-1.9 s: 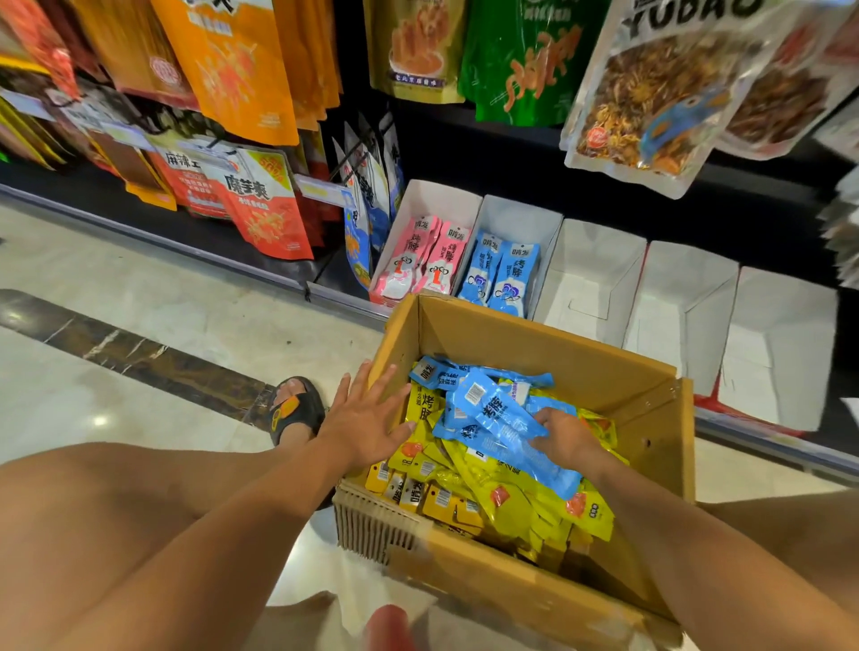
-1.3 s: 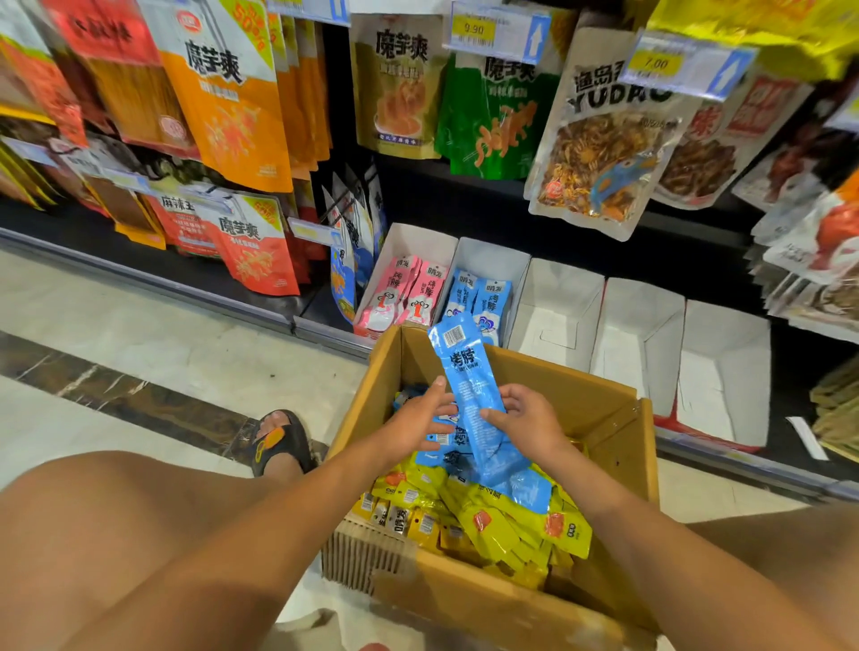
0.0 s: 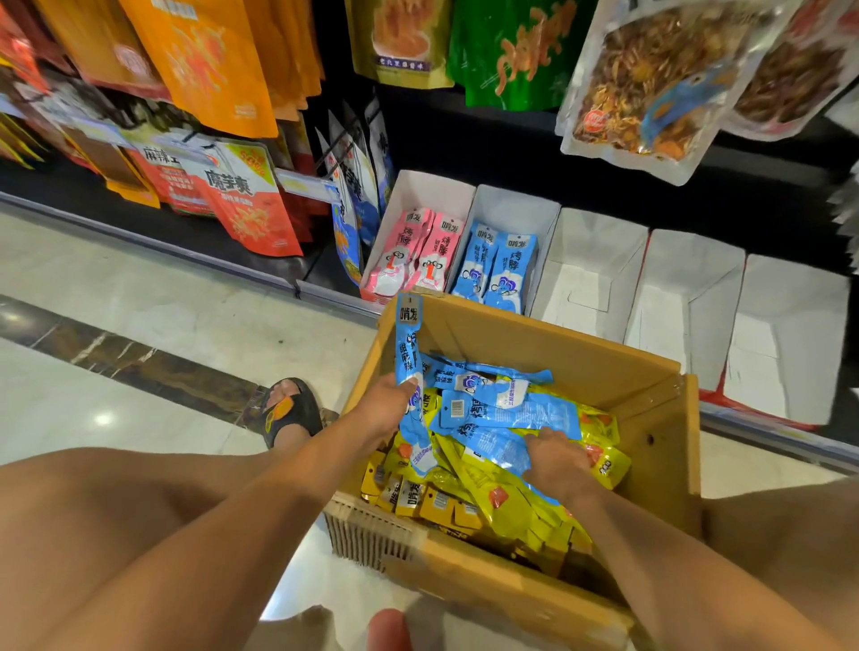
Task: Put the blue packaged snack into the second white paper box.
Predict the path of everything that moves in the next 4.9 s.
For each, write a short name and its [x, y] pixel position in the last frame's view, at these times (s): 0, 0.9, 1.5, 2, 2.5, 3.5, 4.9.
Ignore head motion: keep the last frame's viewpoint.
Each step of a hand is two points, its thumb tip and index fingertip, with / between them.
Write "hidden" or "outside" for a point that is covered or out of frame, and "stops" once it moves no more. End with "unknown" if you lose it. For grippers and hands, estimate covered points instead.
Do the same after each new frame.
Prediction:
blue snack packet: [412, 383] [401, 373] [416, 296] [456, 279] [457, 298] [419, 219] [411, 226]
blue snack packet: [499, 450] [498, 424] [533, 299] [508, 288] [493, 298] [494, 256] [475, 258]
left hand: [414, 380]/[422, 383] [403, 362]/[411, 365] [417, 276]/[427, 274] [477, 267]/[489, 279] [476, 281]/[475, 267] [416, 211]/[420, 203] [409, 223]/[410, 214]
right hand: [526, 470]/[532, 443] [557, 433]/[533, 417] [566, 331]/[543, 332] [529, 325]/[511, 321] [510, 314]/[508, 307] [508, 266]/[512, 265] [475, 263]/[480, 241]

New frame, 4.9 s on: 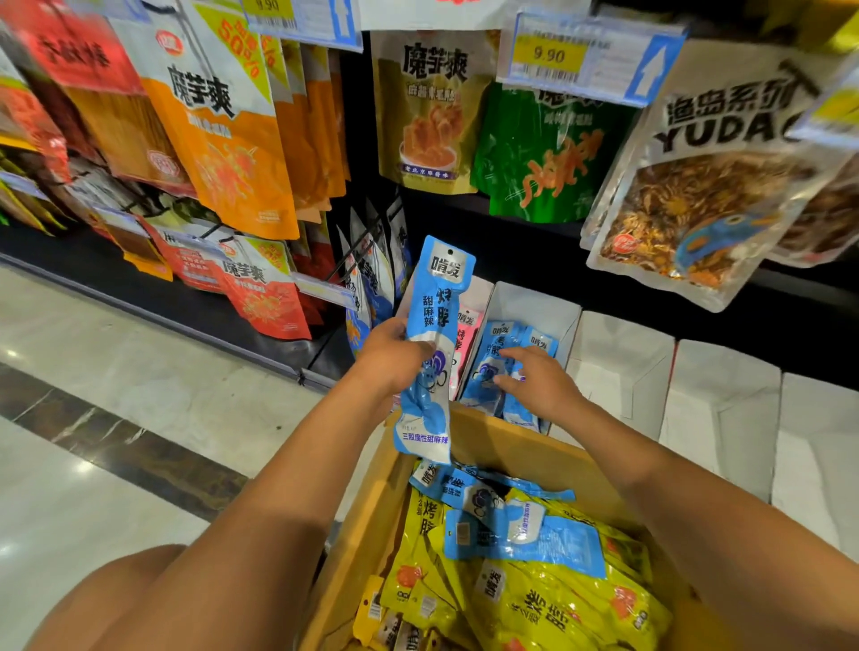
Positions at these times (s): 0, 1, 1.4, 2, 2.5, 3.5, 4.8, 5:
blue snack packet: [432, 349] [500, 364] [530, 368] [525, 364] [525, 363] [530, 377] stops
blue snack packet: [476, 497] [476, 497] [476, 497] [476, 497] [476, 497] [476, 497] [489, 533] [487, 510]
left hand: [429, 344]/[431, 332] [441, 390]/[433, 366] [440, 423]/[438, 381] [440, 419]/[437, 382] [440, 420]/[437, 381] [414, 513]/[415, 466] [417, 513]/[411, 472] [416, 512]/[412, 473]
right hand: [495, 377]/[500, 350] [484, 392]/[514, 354] [509, 378]/[538, 353] [492, 374]/[513, 359] [487, 385]/[507, 373] [561, 504]/[550, 489] [523, 574]/[528, 541] [518, 571]/[529, 547]

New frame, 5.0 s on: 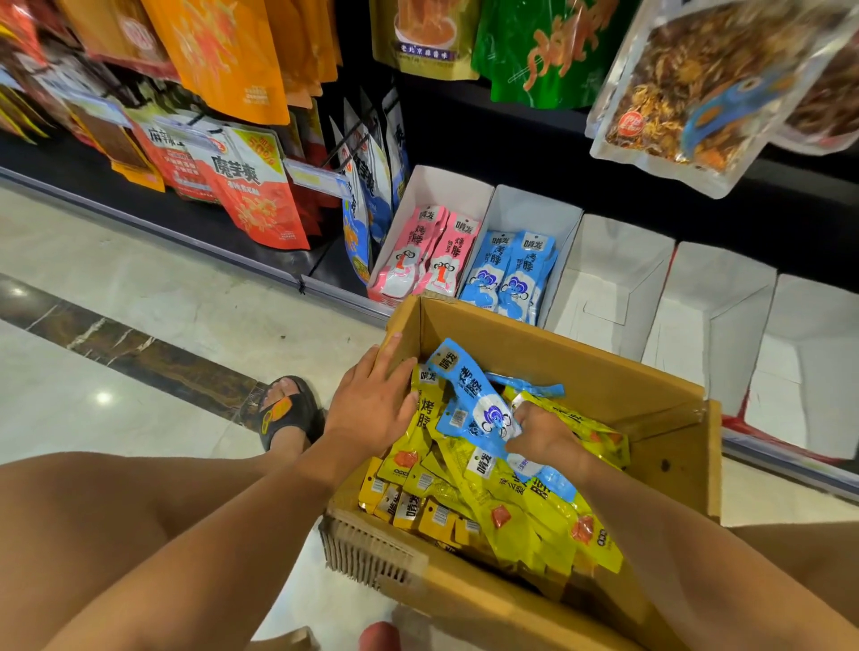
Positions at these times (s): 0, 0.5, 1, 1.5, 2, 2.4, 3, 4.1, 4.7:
blue snack packet: [481, 400] [430, 363] [411, 360] [411, 357] [413, 351] [410, 333] [492, 270] [483, 296] [509, 276]
blue snack packet: [517, 460] [517, 460] [517, 460] [508, 445] [520, 453] [541, 404] [674, 300] [681, 281] [631, 266]
left hand: [413, 391]/[410, 360] [424, 363]/[431, 375] [404, 359]/[411, 368] [406, 359]/[414, 368] [408, 356]/[413, 372] [408, 322]/[405, 351] [507, 280]/[506, 267] [497, 297]/[498, 283] [544, 277]/[528, 267]
right hand: [506, 448]/[518, 428] [441, 424]/[461, 407] [491, 388]/[488, 387] [523, 459]/[531, 421] [524, 447]/[547, 446] [551, 400]/[557, 397] [602, 324]/[600, 320] [586, 314]/[578, 312] [568, 313]/[569, 295]

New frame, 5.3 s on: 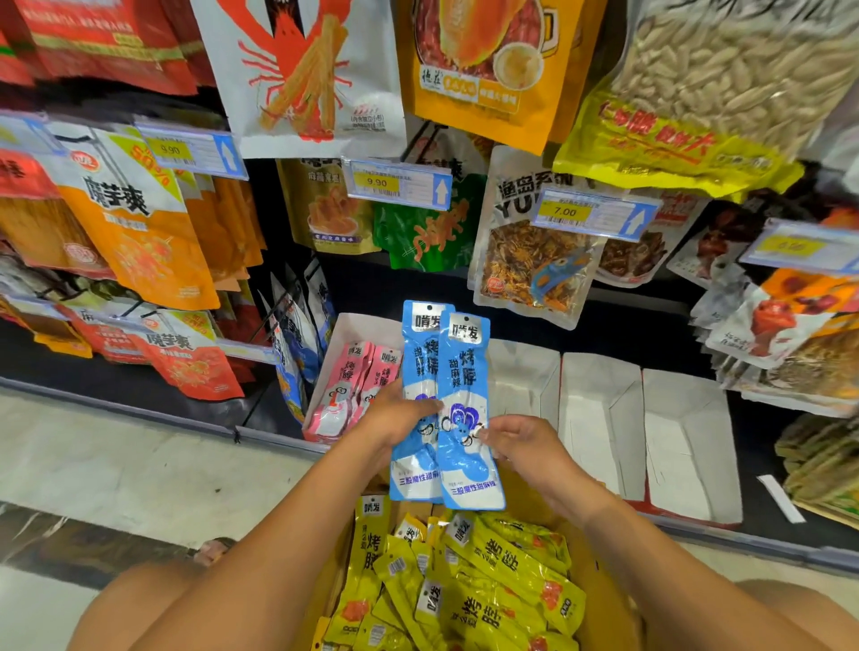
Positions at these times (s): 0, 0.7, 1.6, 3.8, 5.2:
blue snack packet: [420, 400] [373, 372] [363, 369] [408, 396] [408, 396]
blue snack packet: [466, 411] [431, 377] [436, 386] [440, 392] [442, 384]
left hand: [441, 406]/[435, 395] [379, 371]/[379, 357] [365, 364]/[366, 362] [404, 469]/[391, 426] [372, 512]/[380, 441]
right hand: [481, 431]/[481, 431] [448, 397]/[450, 394] [422, 414]/[423, 408] [439, 420]/[450, 411] [490, 520]/[482, 508]

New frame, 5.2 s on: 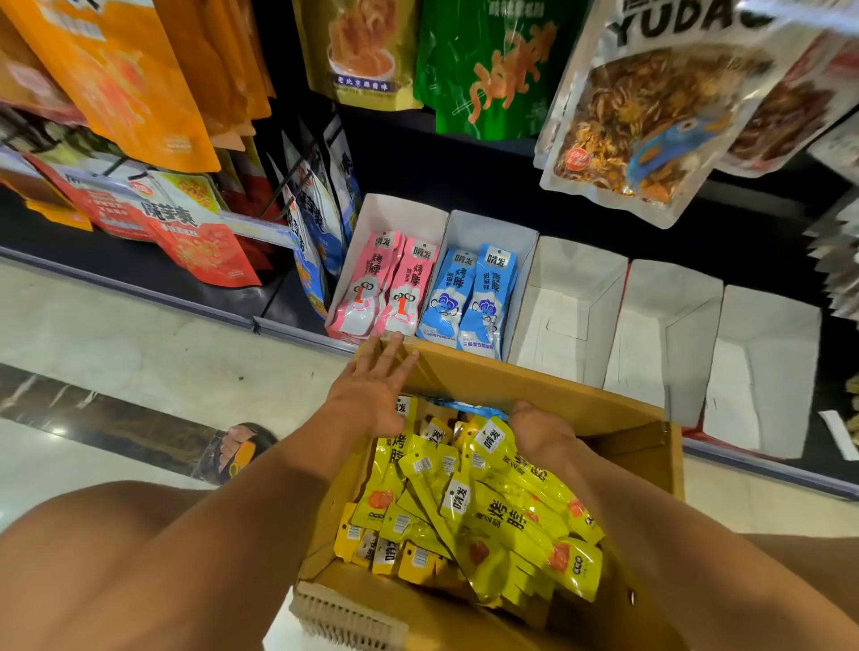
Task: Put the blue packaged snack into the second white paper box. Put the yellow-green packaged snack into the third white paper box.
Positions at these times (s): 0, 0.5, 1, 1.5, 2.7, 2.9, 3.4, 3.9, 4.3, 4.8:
blue snack packet: [472, 409] [513, 409] [544, 439] [540, 342] [496, 338] [497, 318] [475, 301] [481, 307] [482, 314] [482, 314]
left hand: [403, 419]/[414, 346] [484, 434]/[489, 362] [569, 374]/[570, 377] [509, 263]/[519, 271] [470, 302]/[472, 313] [447, 330]/[441, 299] [417, 402]/[396, 348] [411, 406]/[394, 352] [403, 468]/[399, 411] [428, 581]/[421, 544]
right hand: [525, 434]/[517, 421] [542, 403]/[528, 390] [611, 315]/[615, 283] [544, 333]/[535, 330] [486, 381]/[506, 326] [480, 338]/[501, 301] [462, 320]/[480, 292] [478, 325]/[492, 299] [516, 407]/[523, 378] [519, 559]/[519, 533]

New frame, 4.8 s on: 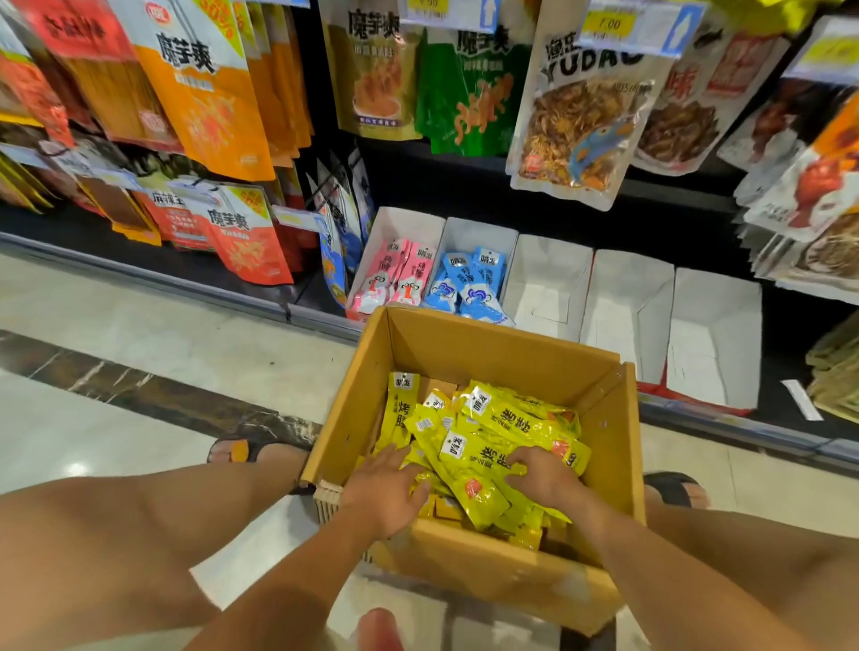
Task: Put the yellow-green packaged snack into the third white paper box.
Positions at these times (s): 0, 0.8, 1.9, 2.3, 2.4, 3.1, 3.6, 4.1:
yellow-green snack packet: [454, 464] [454, 464] [446, 431] [404, 422] [403, 424] [405, 436] [409, 420] [439, 312]
yellow-green snack packet: [526, 427] [526, 427] [526, 427] [526, 427] [526, 427] [514, 454] [515, 433] [544, 330]
left hand: [426, 481]/[421, 463] [424, 477]/[420, 463] [439, 429]/[441, 446] [404, 422]/[413, 420] [402, 423]/[413, 419] [403, 426]/[415, 419] [411, 413]/[421, 408] [453, 315]/[452, 307]
right hand: [505, 481]/[506, 466] [503, 488]/[515, 481] [445, 441]/[455, 427] [464, 444]/[457, 436] [483, 450]/[478, 438] [527, 446]/[527, 441] [532, 425]/[526, 426] [572, 330]/[568, 326]

